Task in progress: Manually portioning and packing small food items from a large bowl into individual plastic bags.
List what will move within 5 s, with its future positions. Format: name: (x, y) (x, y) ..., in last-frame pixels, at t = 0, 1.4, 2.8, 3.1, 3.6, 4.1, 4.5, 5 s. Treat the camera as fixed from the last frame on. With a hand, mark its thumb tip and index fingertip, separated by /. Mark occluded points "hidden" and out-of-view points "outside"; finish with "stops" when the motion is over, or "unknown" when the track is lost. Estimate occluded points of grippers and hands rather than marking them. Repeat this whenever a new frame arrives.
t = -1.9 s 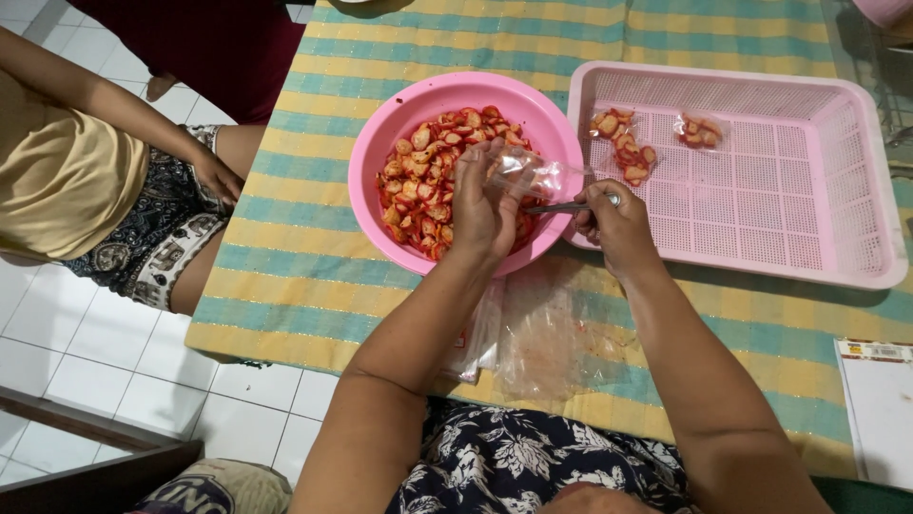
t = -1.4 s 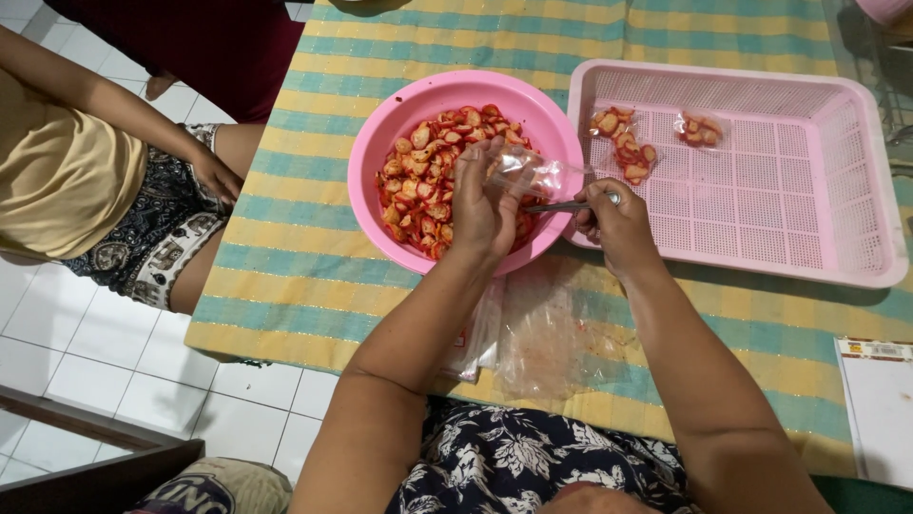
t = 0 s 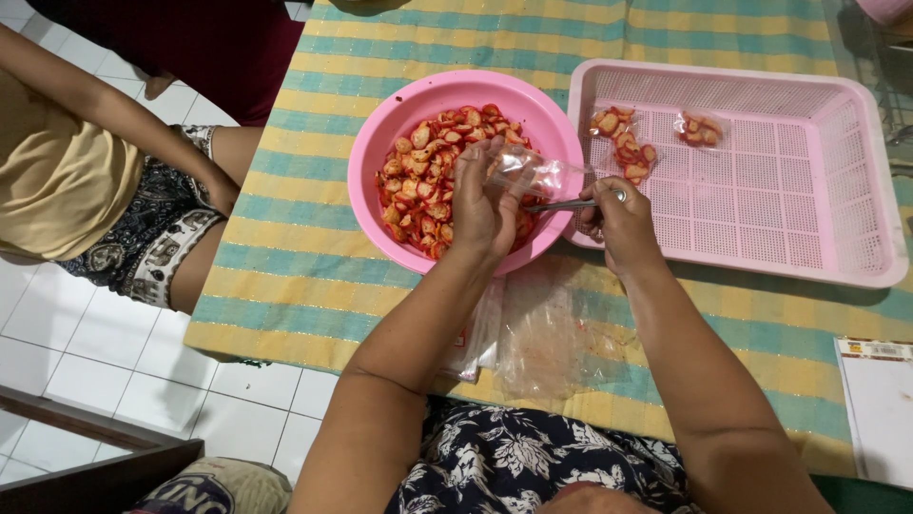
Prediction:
metal spoon: (561, 204) (624, 156) (585, 118) (641, 123) (558, 175) (580, 177) (589, 168) (591, 170)
small clear plastic bag: (528, 170) (497, 156) (496, 149) (481, 133) stops
left hand: (476, 149)/(482, 147) (442, 150)/(457, 150) (463, 155)/(457, 141) (442, 152)/(434, 145) stops
right hand: (596, 190)/(584, 195) (707, 129)/(689, 141) (640, 119)/(626, 117) (714, 100)/(697, 113) (587, 168)/(578, 175) (629, 151)/(615, 162) (640, 144)/(631, 155) (648, 150)/(639, 157)

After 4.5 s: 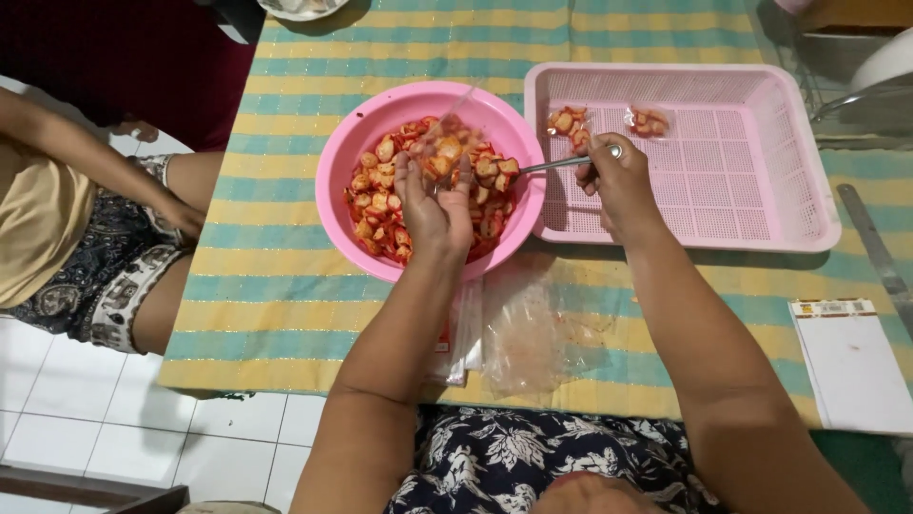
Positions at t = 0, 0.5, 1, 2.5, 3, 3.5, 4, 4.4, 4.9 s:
metal spoon: (549, 166) (551, 167) (554, 179) (566, 161) (619, 105) (580, 90) (518, 110) (514, 104) (542, 113)
left hand: (409, 164)/(402, 156) (411, 162)/(401, 154) (413, 163)/(405, 154) (410, 164)/(403, 155) (417, 167)/(405, 155) (415, 167)/(407, 154) (424, 167)/(418, 153) (425, 166)/(412, 154) (430, 159)/(410, 150)
right hand: (593, 139)/(586, 150) (602, 144)/(594, 151) (604, 158)/(596, 164) (625, 133)/(615, 143) (697, 62)/(683, 79) (654, 37)/(651, 50) (554, 62)/(549, 75) (556, 71)/(549, 80) (598, 69)/(587, 90)

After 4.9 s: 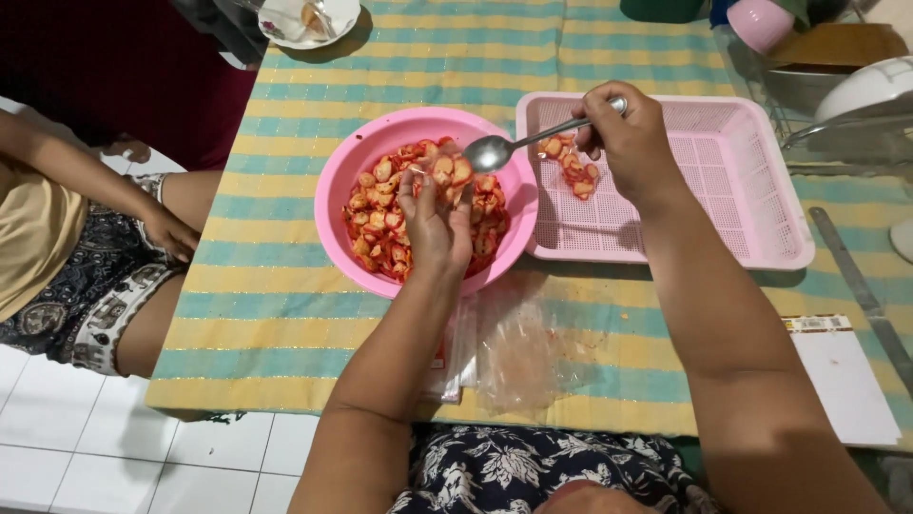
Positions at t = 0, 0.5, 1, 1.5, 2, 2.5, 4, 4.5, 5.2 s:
metal spoon: (539, 136) (580, 119) (519, 212) (525, 220) (467, 216) stops
small clear plastic bag: (448, 167) (450, 164) (450, 164) (466, 171) (496, 189) (527, 223) (538, 243) (534, 244) (535, 226)
left hand: (432, 178)/(411, 170) (431, 182)/(410, 172) (426, 179)/(409, 171) (442, 180)/(428, 170) (472, 187)/(467, 173) (504, 202)/(505, 179) (532, 234)/(534, 215) (528, 224)/(529, 211) (540, 244)/(531, 189)
right hand: (590, 96)/(581, 115) (644, 89)/(639, 101) (555, 197)/(550, 201) (584, 191)/(572, 186) (545, 213)/(562, 159) (544, 228)/(547, 208) (552, 224)/(552, 219) (554, 221)/(553, 218) (553, 225)/(559, 201)

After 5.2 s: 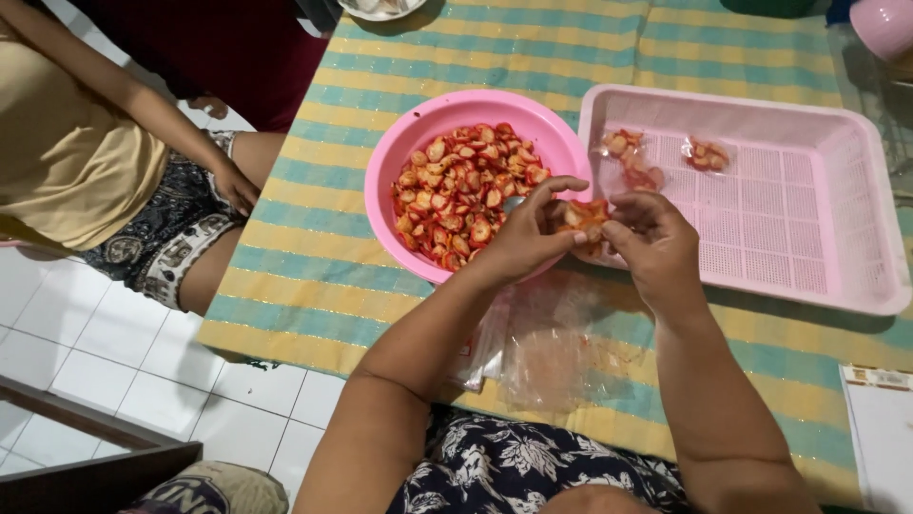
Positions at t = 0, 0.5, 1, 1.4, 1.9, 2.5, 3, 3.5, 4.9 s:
small clear plastic bag: (586, 223) (587, 229) (589, 244) (587, 247) (589, 244) (586, 254) (588, 249) stops
left hand: (589, 242)/(588, 183) (585, 226)/(590, 199) (581, 222)/(588, 207) (575, 217)/(579, 211) (574, 216)/(577, 208) (582, 234)/(582, 230) (580, 220)/(590, 214) (577, 213)/(592, 203) (565, 221)/(579, 216)
right hand: (606, 225)/(617, 200) (603, 228)/(610, 218) (602, 228)/(605, 217) (601, 225)/(603, 215) (607, 221)/(605, 210) (593, 231)/(593, 221) (605, 226)/(606, 214) (612, 225)/(612, 211) (632, 233)/(613, 223)

